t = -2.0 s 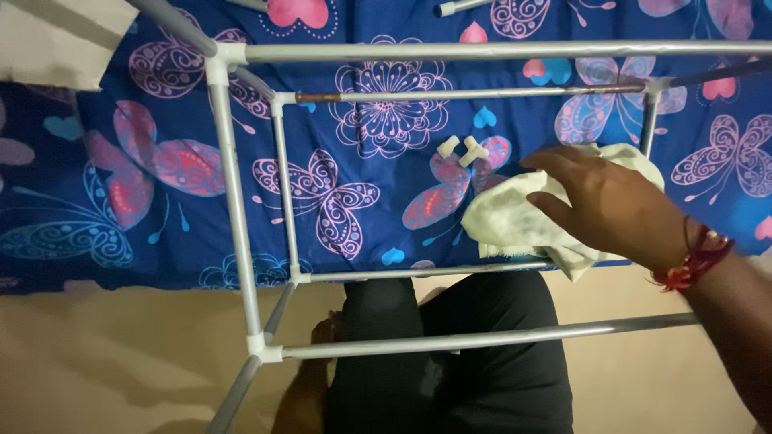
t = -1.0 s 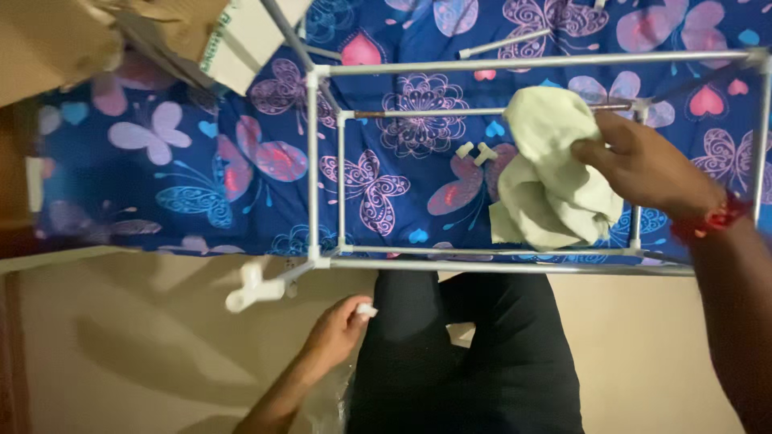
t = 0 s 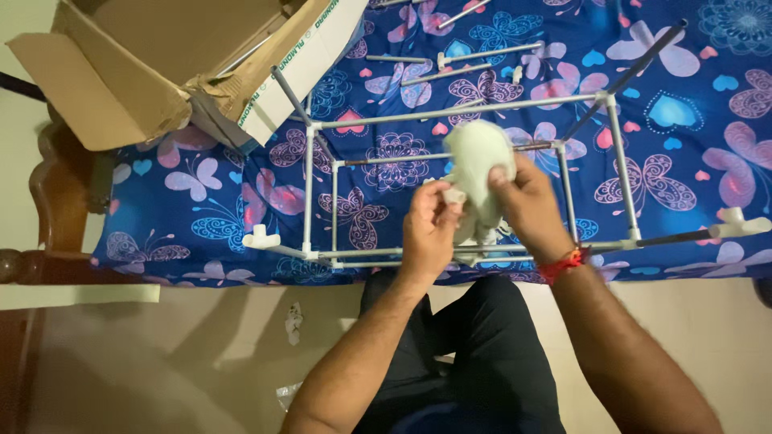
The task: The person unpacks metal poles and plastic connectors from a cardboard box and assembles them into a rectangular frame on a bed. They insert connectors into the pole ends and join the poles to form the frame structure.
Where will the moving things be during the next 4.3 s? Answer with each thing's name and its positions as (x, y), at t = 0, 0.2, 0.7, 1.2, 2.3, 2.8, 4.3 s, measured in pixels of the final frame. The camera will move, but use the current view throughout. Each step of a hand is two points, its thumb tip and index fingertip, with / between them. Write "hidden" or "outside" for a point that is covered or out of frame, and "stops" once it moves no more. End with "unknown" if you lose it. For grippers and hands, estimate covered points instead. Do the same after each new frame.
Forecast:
pale green cloth: (480, 169) (460, 177) (470, 168) (460, 180) (502, 176) stops
white plastic connector: (454, 195) (464, 200) (460, 192) (442, 195) (413, 236) (383, 268) (240, 75)
left hand: (459, 205)/(449, 187) (468, 206)/(461, 189) (455, 202)/(453, 188) (449, 197)/(448, 187) (406, 213)/(416, 221) (383, 251)/(387, 222) (243, 78)/(253, 71)
right hand: (488, 174)/(478, 168) (476, 173)/(469, 168) (483, 163)/(476, 161) (464, 187)/(460, 176) (428, 245)/(413, 217) (387, 261)/(384, 244) (268, 87)/(266, 73)

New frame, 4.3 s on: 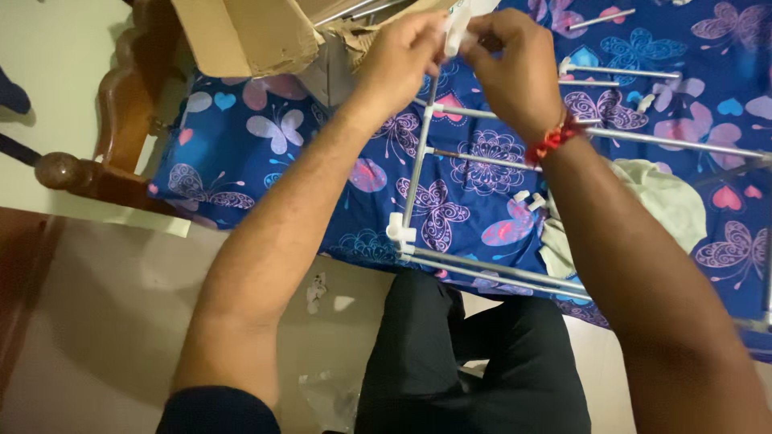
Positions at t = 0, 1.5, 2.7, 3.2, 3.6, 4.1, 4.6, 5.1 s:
pale green cloth: (645, 211) (645, 211) (645, 211) (645, 211) (645, 211) (645, 211) (634, 204) (660, 171)
white plastic connector: (457, 27) (440, 33) (436, 36) (466, 17) stops
white plastic connector: (537, 201) (537, 201) (537, 201) (537, 201) (537, 201) (538, 198) (567, 189) outside
left hand: (441, 29)/(449, 25) (445, 54)/(448, 43) (437, 59)/(438, 29) (323, 127)/(316, 107) (456, 270)/(461, 268) (507, 296)/(515, 296) (510, 296)/(518, 296) (509, 326)/(516, 328)
right hand: (465, 48)/(469, 32) (453, 38)/(433, 18) (449, 51)/(454, 13) (555, 148)/(551, 143) (543, 211)/(537, 203) (541, 218)/(531, 197) (571, 195)/(564, 186) (741, 154)/(757, 149)

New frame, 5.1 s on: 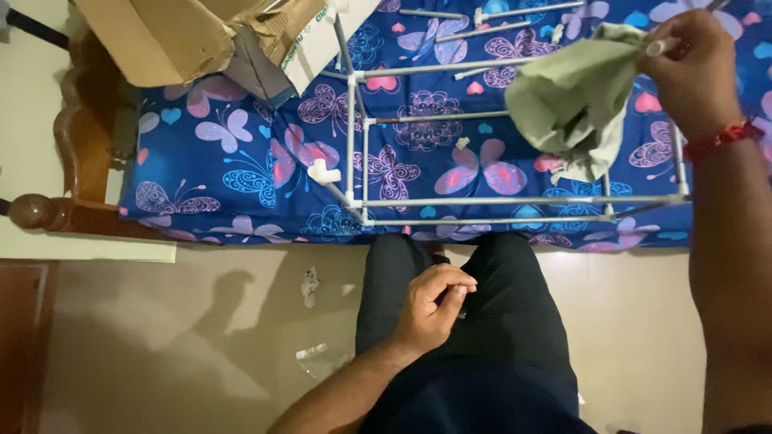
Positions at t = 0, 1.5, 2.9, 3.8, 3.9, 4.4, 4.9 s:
pale green cloth: (577, 99) (585, 94) (544, 130) (515, 120) (513, 119) (507, 127) (512, 127)
white plastic connector: (657, 48) hidden (522, 155) hidden hidden hidden hidden
left hand: (464, 285)/(471, 285) (527, 196)/(508, 149) (500, 159)/(512, 147) (485, 143)/(485, 131) (485, 144)/(483, 129) (462, 148)/(470, 128) (481, 143)/(478, 119)
right hand: (637, 63)/(648, 55) outside (505, 158)/(492, 135) (502, 149)/(495, 122) (504, 143)/(498, 121) (487, 163)/(480, 134) (498, 144)/(492, 131)

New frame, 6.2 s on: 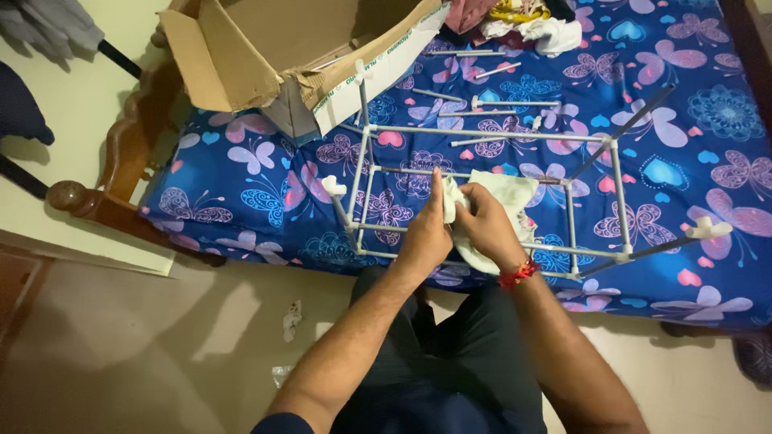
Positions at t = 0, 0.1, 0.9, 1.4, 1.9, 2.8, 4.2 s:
pale green cloth: (492, 203) (493, 201) (486, 215) (487, 212) (492, 212) (494, 216) (488, 224)
left hand: (445, 221)/(431, 170) (444, 223)/(433, 170) (453, 217)/(451, 203) (441, 205)/(439, 197) (443, 217)/(440, 201) (450, 218)/(449, 204) (444, 222)/(443, 202)
right hand: (454, 203)/(453, 196) (454, 208)/(456, 200) (469, 205)/(469, 197) (492, 192)/(486, 185) (460, 215)/(455, 201) (464, 210)/(461, 198) (485, 197)/(487, 193)

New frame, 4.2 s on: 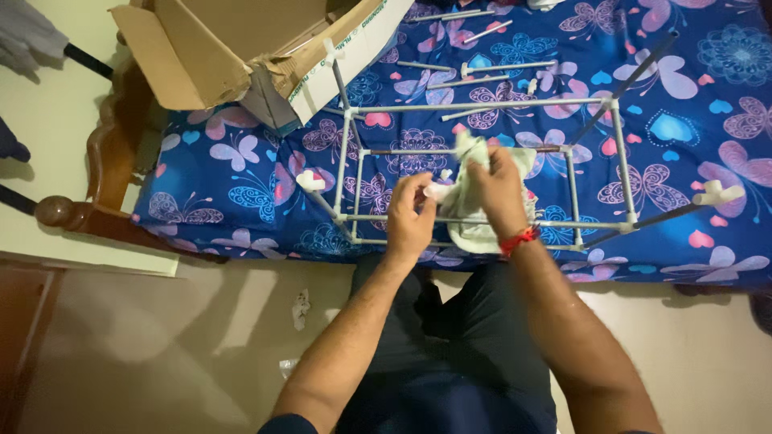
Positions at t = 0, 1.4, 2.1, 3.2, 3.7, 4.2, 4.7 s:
pale green cloth: (480, 190) (476, 174) stops
white plastic connector: (437, 190) (438, 199) (439, 192) (474, 107) (531, 83) (614, 77) (593, 92)
left hand: (431, 198)/(428, 178) (432, 204)/(424, 181) (432, 202)/(428, 184) (445, 112)/(445, 96) (509, 101)/(512, 81) (578, 118)/(573, 104) (581, 114)/(579, 106)
right hand: (472, 165)/(474, 160) (444, 198)/(441, 190) (440, 197)/(436, 185) (477, 110)/(467, 108) (536, 78)/(527, 71) (610, 80)/(606, 76) (607, 71)/(603, 63)

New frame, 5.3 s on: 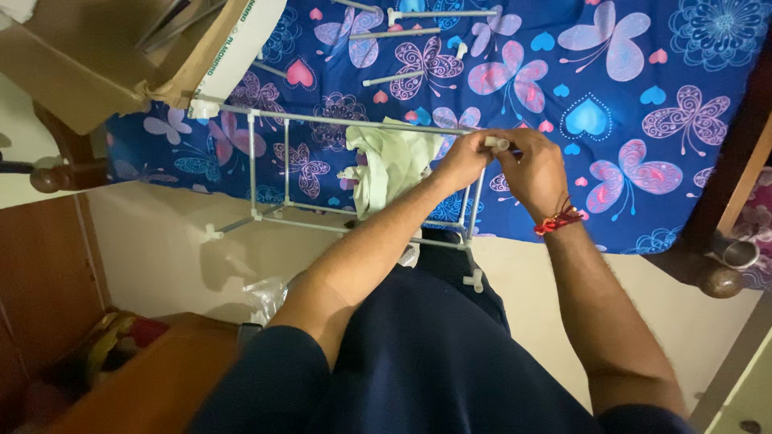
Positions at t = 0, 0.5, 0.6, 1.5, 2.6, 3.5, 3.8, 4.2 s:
white plastic connector: (496, 143) (501, 143) (502, 146) (535, 165) (515, 161) (497, 177) stops
left hand: (505, 148)/(512, 139) (501, 151)/(509, 137) (502, 154)/(509, 136) (509, 161)/(513, 151) (498, 158)/(504, 145) (368, 195)/(370, 171) (334, 216)/(336, 193) (318, 223)/(321, 202)
right hand: (498, 148)/(496, 133) (501, 151)/(499, 134) (499, 154)/(499, 136) (497, 165)/(498, 141) (492, 159)/(491, 145) (456, 202)/(468, 209) (381, 207)/(389, 206) (374, 133)/(376, 138)

